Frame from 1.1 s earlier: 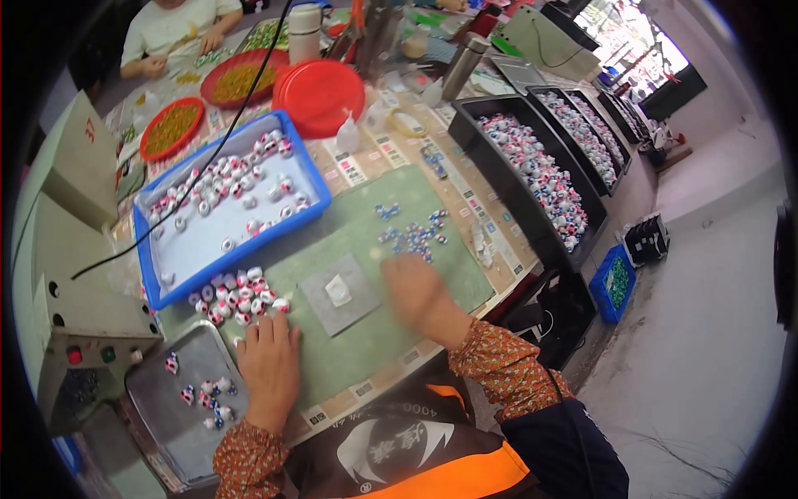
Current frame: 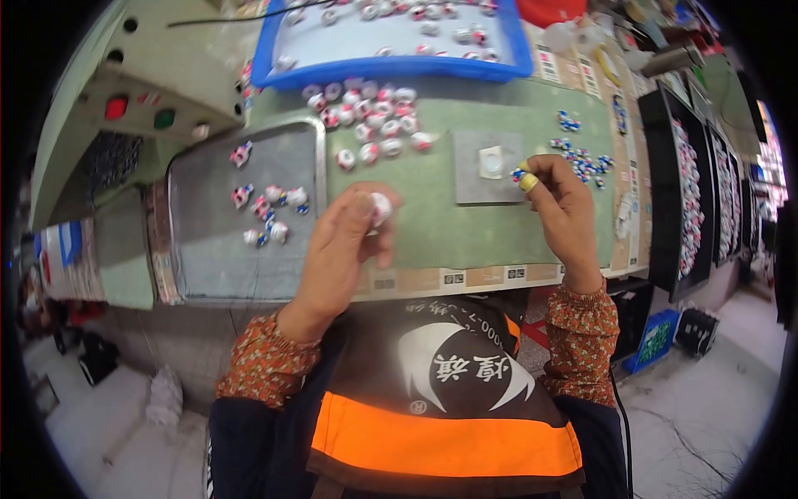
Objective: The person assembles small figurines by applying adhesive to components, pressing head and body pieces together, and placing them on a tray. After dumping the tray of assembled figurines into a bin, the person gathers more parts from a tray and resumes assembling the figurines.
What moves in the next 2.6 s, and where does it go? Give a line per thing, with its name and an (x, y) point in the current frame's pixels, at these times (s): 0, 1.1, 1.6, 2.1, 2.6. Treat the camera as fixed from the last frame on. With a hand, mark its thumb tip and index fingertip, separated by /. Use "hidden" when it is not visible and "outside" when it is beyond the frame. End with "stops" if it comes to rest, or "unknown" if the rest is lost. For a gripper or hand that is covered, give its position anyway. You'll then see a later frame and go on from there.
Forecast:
white and pink figurine head: (378, 210) (411, 217) (413, 230) (414, 232) (339, 212)
small blue figurine body: (519, 175) (437, 217) (422, 231) (423, 233) (352, 216)
left hand: (362, 195)/(393, 196) (393, 208)/(425, 205) (402, 222)/(420, 226) (398, 218)/(418, 230) (321, 195)/(347, 206)
right hand: (526, 181)/(526, 172) (450, 221)/(449, 210) (429, 237)/(433, 231) (426, 242)/(431, 236) (513, 200)/(514, 194)

